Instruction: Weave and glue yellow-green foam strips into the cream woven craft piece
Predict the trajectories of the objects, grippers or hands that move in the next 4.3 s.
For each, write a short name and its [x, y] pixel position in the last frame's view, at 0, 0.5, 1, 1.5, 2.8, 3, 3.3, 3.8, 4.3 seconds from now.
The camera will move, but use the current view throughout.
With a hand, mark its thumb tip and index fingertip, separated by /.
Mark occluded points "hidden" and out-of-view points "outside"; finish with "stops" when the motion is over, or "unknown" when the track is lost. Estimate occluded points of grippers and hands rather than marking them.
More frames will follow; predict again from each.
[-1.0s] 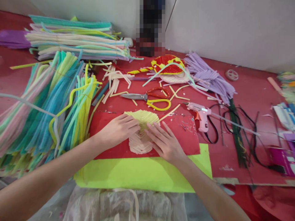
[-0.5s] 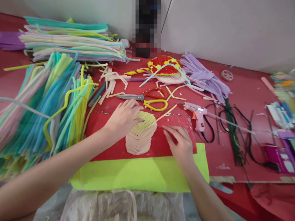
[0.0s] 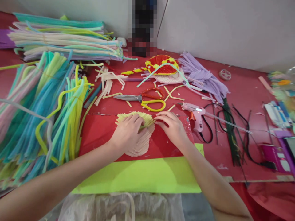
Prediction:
cream and yellow woven craft piece: [138, 133] [137, 133] [135, 130] [135, 130] [134, 135] [134, 132] [136, 141] [136, 137] hidden
left hand: [145, 127]/[142, 126] [144, 126]/[142, 126] [148, 149]/[145, 129] [149, 149]/[145, 129] [145, 151]/[144, 131] [146, 150]/[145, 130] [130, 140]/[132, 122] [122, 124]/[125, 112] unknown
right hand: [157, 121]/[154, 119] [158, 119]/[155, 117] [158, 120]/[154, 118] [154, 142]/[149, 126] [151, 139]/[151, 123] [150, 140]/[145, 126] [156, 137]/[154, 122] [166, 136]/[169, 118] [185, 133]/[173, 122]

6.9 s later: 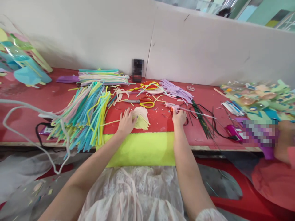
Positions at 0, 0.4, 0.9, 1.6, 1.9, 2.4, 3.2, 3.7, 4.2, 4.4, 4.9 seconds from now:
pink hot glue gun: [174, 107] [180, 104] [174, 103] [172, 104] [177, 107] [171, 110] [169, 104] [167, 105] stops
left hand: [136, 117]/[133, 111] [137, 118]/[135, 111] [148, 108]/[150, 106] [163, 117]/[162, 121] [139, 115]/[140, 118] [136, 114]/[136, 117] [157, 107]/[159, 106] [157, 107]/[158, 105] [147, 107]/[148, 107] [132, 106]/[131, 107] [139, 114]/[140, 113]
right hand: [175, 110]/[177, 111] [181, 108]/[183, 107] [174, 107]/[176, 105] [172, 108]/[174, 106] [178, 111]/[179, 109] [173, 114]/[175, 111] [171, 107]/[172, 108] [169, 109]/[170, 109] [169, 108]/[171, 107] [167, 108]/[169, 108] [167, 110]/[169, 108]

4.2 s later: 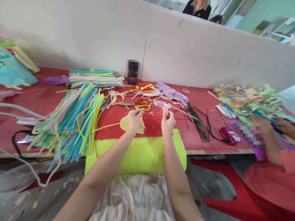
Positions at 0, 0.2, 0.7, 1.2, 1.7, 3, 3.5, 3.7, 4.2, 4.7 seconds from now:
pink hot glue gun: [165, 107] [163, 108] [163, 109] [163, 109] [165, 108] [164, 108] [165, 109] [166, 112] [154, 116] [152, 117]
left hand: [143, 110]/[144, 110] [126, 110]/[125, 111] [134, 117]/[136, 116] unknown
right hand: [165, 111]/[167, 111] [163, 112]/[165, 111] [163, 114]/[166, 112] [164, 114]/[166, 112] [157, 114]/[168, 111] [158, 114]/[167, 111] [160, 115]/[168, 112] [160, 118]/[169, 115] [153, 124]/[158, 117] [151, 124]/[155, 117]

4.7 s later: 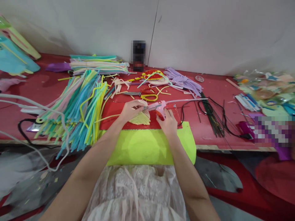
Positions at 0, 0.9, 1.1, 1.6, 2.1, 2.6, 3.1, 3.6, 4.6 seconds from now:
pink hot glue gun: [159, 107] [161, 109] [162, 110] [163, 112] [165, 114] [167, 116] [168, 117] [178, 108] [175, 109]
short yellow-green strip: [141, 108] [142, 109] [142, 109] [143, 110] [143, 111] [144, 112] stops
left hand: [144, 108]/[145, 107] [145, 109]/[146, 109] [145, 109]/[146, 109] [146, 111]/[147, 110] [147, 112]/[148, 111] [147, 113]/[148, 112] [147, 113]/[148, 112] [142, 112]/[144, 108] [139, 114]/[140, 110]
right hand: [159, 116]/[163, 108] [161, 118]/[164, 110] [161, 118]/[165, 110] [163, 120]/[167, 113] [165, 123]/[170, 115] [167, 125]/[171, 118] [168, 126]/[173, 119] [174, 115]/[182, 111] [153, 119]/[150, 118]

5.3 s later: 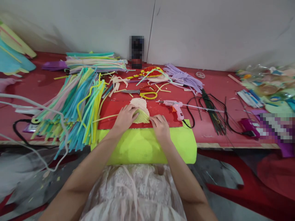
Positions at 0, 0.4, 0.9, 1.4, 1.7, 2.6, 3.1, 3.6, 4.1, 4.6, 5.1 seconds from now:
left hand: [137, 114]/[139, 109] [138, 116]/[142, 109] [143, 123]/[144, 113] [143, 123]/[142, 114] [143, 123]/[143, 114] [143, 124]/[143, 115] [143, 124]/[143, 115] [143, 124]/[142, 113] [141, 124]/[138, 111] [141, 124]/[141, 113] [140, 123]/[141, 113]
right hand: [152, 119]/[148, 119] [152, 120]/[148, 118] [152, 120]/[148, 118] [151, 120]/[148, 118] [151, 120]/[148, 117] [149, 121]/[147, 118] [149, 122]/[147, 118] [146, 123]/[145, 115] [143, 124]/[144, 113] [154, 118]/[153, 110] [182, 106]/[183, 107]

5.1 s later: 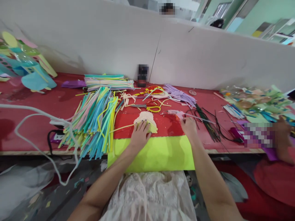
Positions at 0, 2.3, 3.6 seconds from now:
cream and yellow woven craft piece: [146, 122] [147, 123] [149, 113]
scissors with red and yellow handles: [146, 106] [154, 114] [160, 107]
left hand: [150, 133]/[150, 124] [137, 125]/[136, 123] [150, 98]/[147, 90]
right hand: [183, 118]/[183, 119] [154, 108]/[151, 112] [153, 112]/[157, 111]

